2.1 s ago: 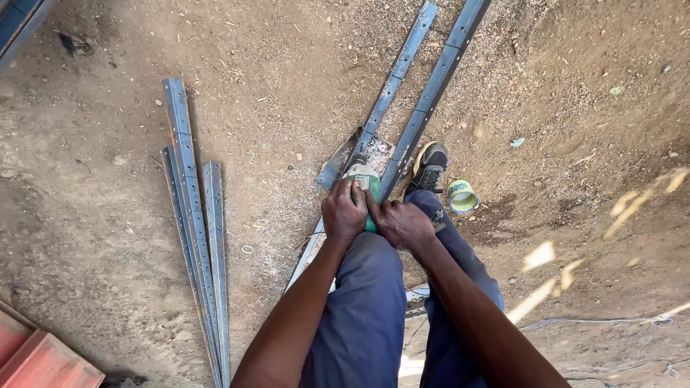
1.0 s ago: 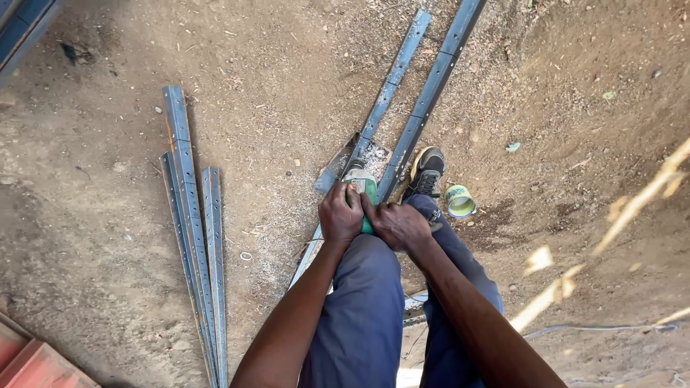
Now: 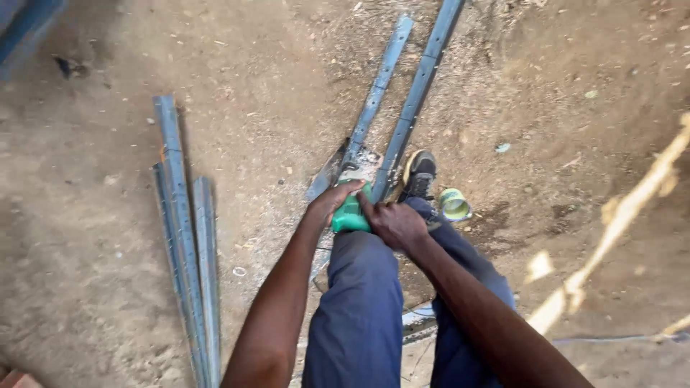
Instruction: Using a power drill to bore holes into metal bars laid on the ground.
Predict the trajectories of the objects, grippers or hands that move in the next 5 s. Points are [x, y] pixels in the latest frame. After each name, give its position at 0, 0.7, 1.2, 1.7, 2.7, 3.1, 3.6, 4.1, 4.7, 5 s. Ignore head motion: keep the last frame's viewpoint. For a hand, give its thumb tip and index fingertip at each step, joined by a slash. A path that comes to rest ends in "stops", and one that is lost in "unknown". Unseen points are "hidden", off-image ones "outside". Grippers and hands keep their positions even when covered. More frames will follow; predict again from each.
green power drill: [351, 207] [356, 208] [355, 208] [354, 230] [361, 227] [358, 220] [358, 238] [352, 270] [350, 246] [349, 244]
left hand: [361, 181]/[355, 191] [368, 187]/[353, 198] [367, 190]/[353, 200] [374, 220]/[342, 211] [376, 216]/[353, 211] [371, 201]/[351, 206] [377, 224]/[350, 218] [368, 257]/[343, 255] [363, 237]/[347, 237] [359, 236]/[346, 235]
right hand: [381, 224]/[359, 192] [388, 231]/[370, 200] [382, 233]/[369, 204] [369, 270]/[367, 231] [380, 264]/[377, 224] [389, 251]/[370, 214] [372, 277]/[372, 235] [370, 307]/[362, 265] [366, 282]/[363, 243] [365, 280]/[361, 241]

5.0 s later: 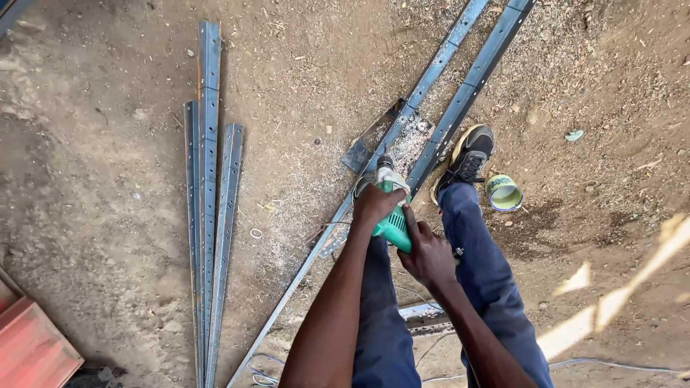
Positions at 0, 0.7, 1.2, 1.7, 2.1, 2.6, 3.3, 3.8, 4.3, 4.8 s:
green power drill: [392, 207] [397, 201] [387, 198] [391, 188] [386, 191] [390, 193] [387, 195] stops
left hand: [410, 197]/[389, 198] [409, 192]/[382, 194] [380, 201]/[379, 208] [383, 192]/[383, 203] [380, 190]/[375, 196] [383, 187]/[378, 197] [380, 190]/[377, 200] [378, 187]/[375, 196] [354, 189]/[351, 192] [357, 201]/[368, 201]
right hand: [404, 250]/[406, 207] [410, 246]/[413, 198] [410, 248]/[399, 203] [412, 239]/[405, 196] [406, 237]/[400, 194] [412, 241]/[415, 214] [411, 240]/[412, 229] [409, 239]/[408, 220] [397, 247]/[396, 212] [412, 240]/[401, 214]

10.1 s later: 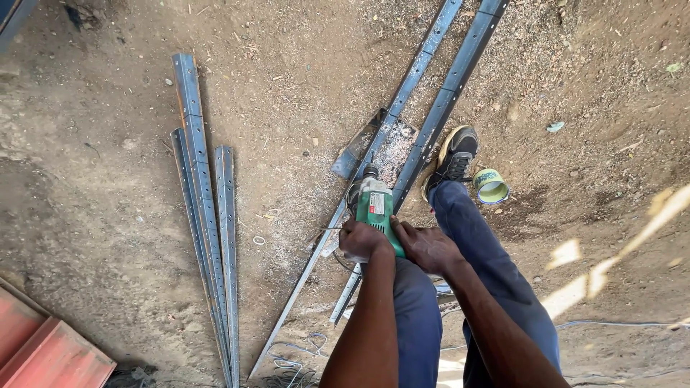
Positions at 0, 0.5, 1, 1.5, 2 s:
green power drill: [374, 206] [374, 207] [376, 212] [374, 206] [373, 249]
left hand: [350, 218]/[358, 221] [352, 221]/[359, 223] [353, 226]/[359, 230] [353, 207]/[360, 205] [356, 223]/[372, 224]
right hand: [407, 249]/[394, 225] [410, 248]/[393, 221] [410, 248]/[388, 223] [397, 254]/[388, 224] [391, 307]/[394, 266]

